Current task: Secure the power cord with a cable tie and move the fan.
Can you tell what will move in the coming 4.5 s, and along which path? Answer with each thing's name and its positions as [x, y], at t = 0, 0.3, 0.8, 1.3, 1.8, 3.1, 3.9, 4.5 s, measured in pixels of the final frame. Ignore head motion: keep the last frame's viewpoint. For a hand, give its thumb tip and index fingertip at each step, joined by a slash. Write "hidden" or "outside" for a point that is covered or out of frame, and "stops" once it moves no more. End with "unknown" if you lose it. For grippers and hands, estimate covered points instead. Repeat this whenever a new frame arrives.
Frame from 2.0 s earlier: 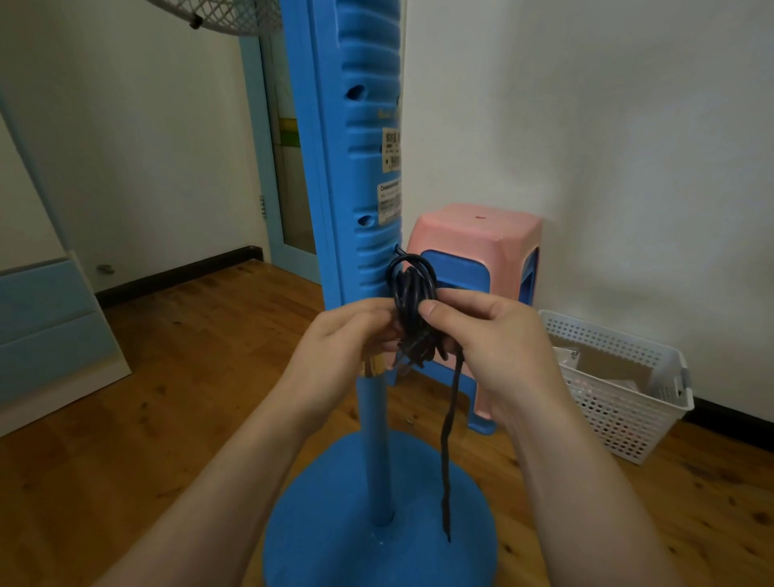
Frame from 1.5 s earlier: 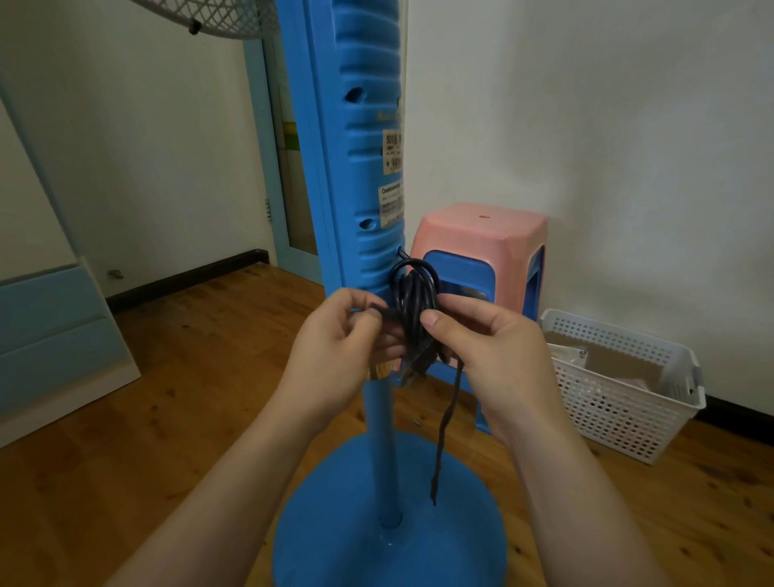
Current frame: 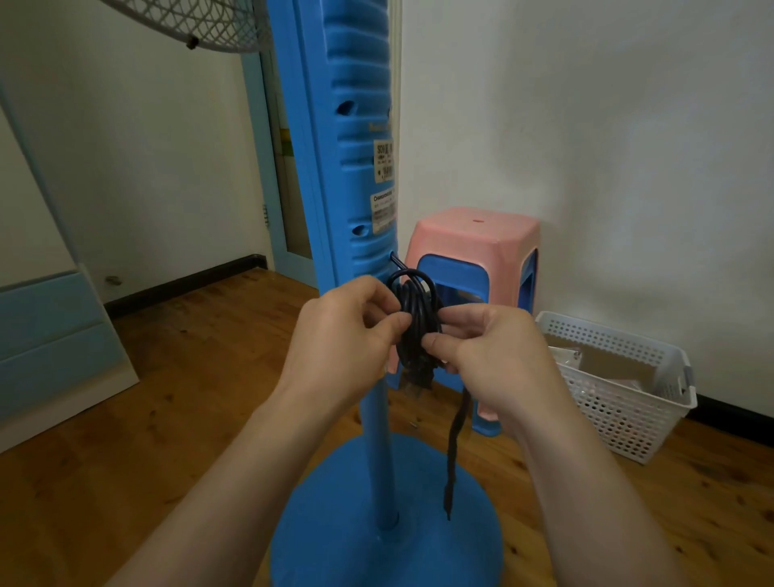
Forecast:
coiled black power cord: [417, 322] [418, 322] [420, 321] [432, 322] [438, 320] [452, 329] [473, 331] [465, 322]
dark fabric cable tie: [461, 409] [505, 442] [508, 412] [475, 319] [480, 313] [491, 280] [500, 297] [502, 290]
left hand: [408, 310]/[399, 311] [407, 308]/[404, 304] [401, 308]/[411, 302] [420, 308]/[427, 300] [412, 307]/[419, 289] [458, 307]/[460, 294] [466, 293]/[464, 284] [477, 317]/[493, 297]
right hand: [424, 333]/[438, 302] [423, 327]/[431, 345] [426, 325]/[436, 321] [453, 318]/[438, 286] [468, 316]/[450, 290] [469, 294]/[456, 316] [477, 297]/[484, 285] [495, 315]/[510, 247]

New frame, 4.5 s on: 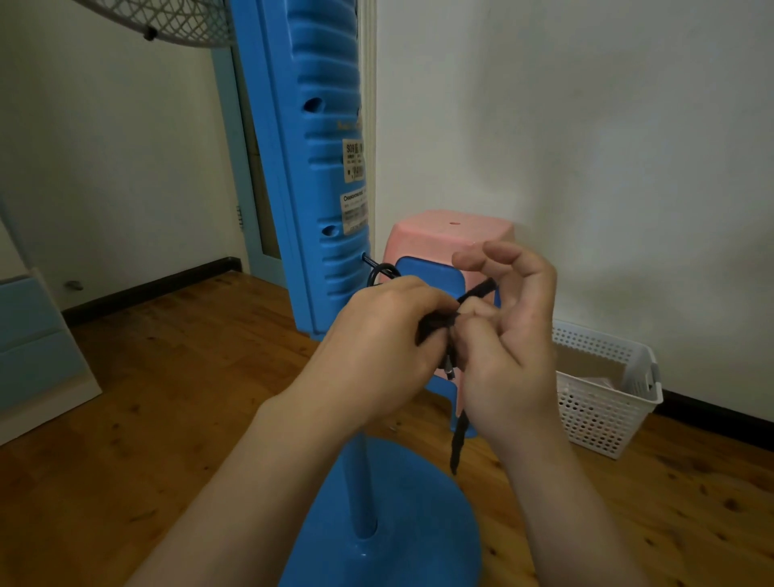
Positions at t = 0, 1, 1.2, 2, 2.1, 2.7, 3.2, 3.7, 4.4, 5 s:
coiled black power cord: [435, 327] [438, 338] [441, 339] [431, 347] [430, 348] [422, 346] [413, 336] [417, 336] [418, 330] [410, 329]
dark fabric cable tie: [472, 294] [440, 314] [443, 312] [447, 327] [448, 328] [436, 327] [409, 319] [405, 318] [405, 324] [395, 304]
left hand: [448, 322]/[464, 300] [427, 298]/[454, 308] [429, 297]/[459, 312] [442, 303]/[466, 302] [442, 302]/[464, 308] [434, 298]/[441, 298] [408, 287]/[424, 288] [404, 283]/[417, 279] [397, 279]/[413, 291] [353, 266]/[386, 295]
right hand: [465, 320]/[478, 250] [449, 308]/[436, 307] [452, 308]/[448, 323] [436, 322]/[438, 318] [437, 320]/[446, 306] [430, 310]/[427, 306] [418, 304]/[422, 301] [426, 295]/[409, 278] [446, 293]/[441, 320] [465, 290]/[458, 324]

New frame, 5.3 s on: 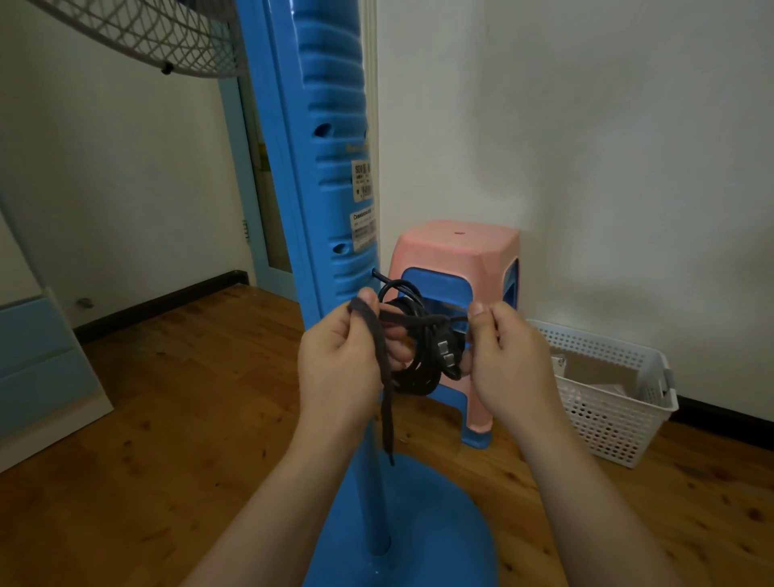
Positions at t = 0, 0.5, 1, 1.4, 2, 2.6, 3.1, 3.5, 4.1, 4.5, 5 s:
blue pedestal fan: [325, 212] [325, 212] [325, 212] [325, 212] [324, 213] [318, 213] [318, 208] [324, 198] [346, 202] [352, 203] [362, 203]
coiled black power cord: [421, 343] [419, 343] [419, 345] [417, 344] [413, 341] [474, 342] [437, 336] [438, 319] [465, 287] [441, 298] [415, 310]
dark fabric cable tie: [409, 321] [408, 317] [410, 340] [439, 352] [439, 352] [439, 352] [403, 485] [406, 458] [411, 418] [414, 394] [417, 367]
left hand: [364, 286]/[400, 312] [349, 281]/[387, 306] [383, 340]/[398, 367] [369, 373]/[376, 397] [330, 314]/[310, 285] [342, 312]/[322, 274] [338, 322]/[321, 291] [345, 311]/[315, 268] [307, 291]/[314, 280] [320, 260]/[344, 264] [332, 242]/[357, 259]
right hand: [475, 300]/[468, 335] [479, 299]/[465, 331] [472, 320]/[451, 339] [494, 326]/[471, 321] [472, 304]/[445, 311] [321, 279]/[360, 228] [267, 259]/[370, 168] [292, 247]/[377, 166] [327, 248]/[380, 171] [344, 250]/[384, 174] [377, 253]/[399, 176]

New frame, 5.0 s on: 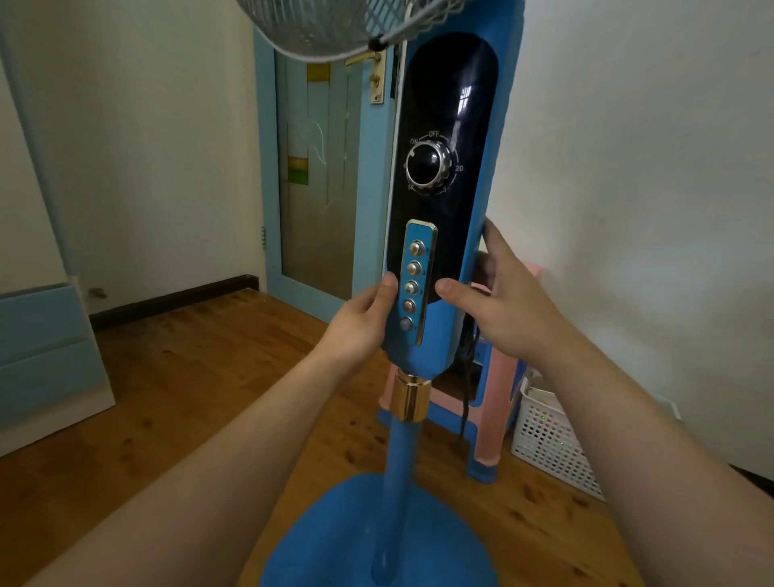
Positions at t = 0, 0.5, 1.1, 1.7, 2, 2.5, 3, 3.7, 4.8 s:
blue pedestal fan: [432, 236] [442, 235] [446, 238] [456, 241] [503, 154] outside hidden hidden hidden
dark fabric cable tie: [466, 399] [449, 400] [450, 402] [555, 253] [643, 126] outside hidden hidden hidden
left hand: [396, 269]/[410, 286] [405, 262]/[421, 279] [414, 266]/[439, 291] [416, 266]/[439, 298] [458, 179]/[480, 235] outside unknown
right hand: [436, 284]/[463, 212] [451, 282]/[468, 214] [454, 257]/[478, 228] [477, 250]/[477, 234] [537, 150]/[524, 153] outside unknown

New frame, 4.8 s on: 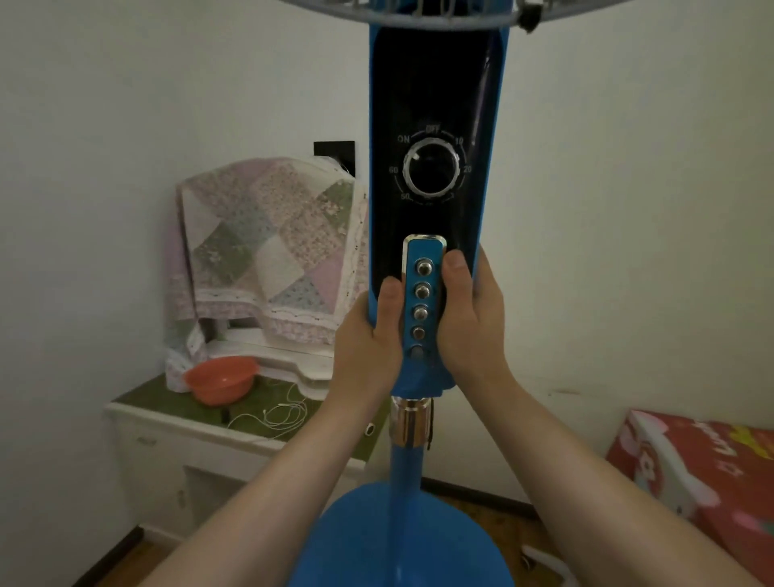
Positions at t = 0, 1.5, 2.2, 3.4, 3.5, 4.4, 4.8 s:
blue pedestal fan: [424, 246] [502, 280] [494, 308] [465, 385] [461, 391] [444, 424] [441, 425]
left hand: [394, 280]/[410, 304] [489, 292]/[490, 303] [488, 314]/[481, 321] [459, 395]/[454, 391] [454, 400]/[450, 397] [443, 431]/[434, 427] [438, 433]/[431, 429]
right hand: [458, 251]/[441, 239] [505, 267]/[506, 261] [497, 294]/[494, 291] [462, 377]/[462, 373] [460, 383]/[460, 377] [444, 420]/[443, 413] [440, 421]/[439, 415]

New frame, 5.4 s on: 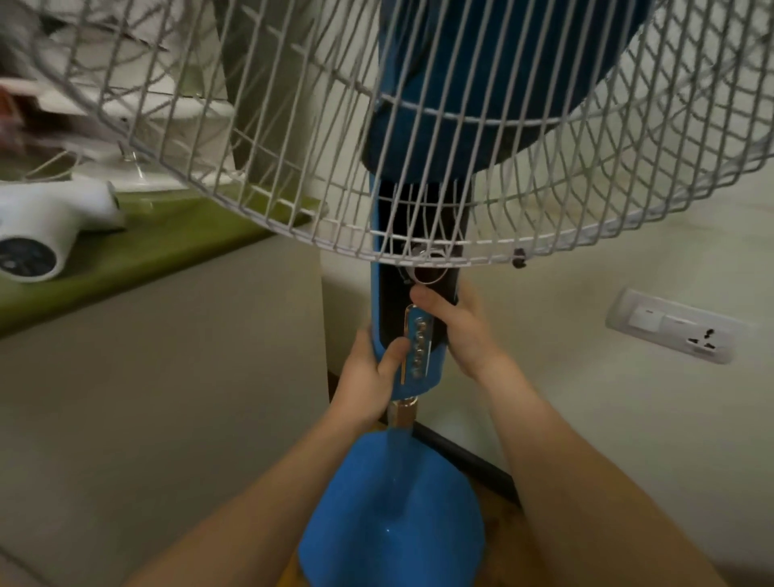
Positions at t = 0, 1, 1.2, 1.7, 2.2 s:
blue pedestal fan: [415, 310] [421, 302] [425, 301] [436, 304] [436, 308]
left hand: [401, 337]/[390, 319] [399, 322]/[405, 317] [403, 321]/[408, 324] [416, 315]/[423, 313] [411, 319]/[418, 311]
right hand: [408, 284]/[407, 265] [411, 283]/[425, 269] [416, 284]/[435, 269] [430, 284]/[452, 271] [423, 286]/[450, 272]

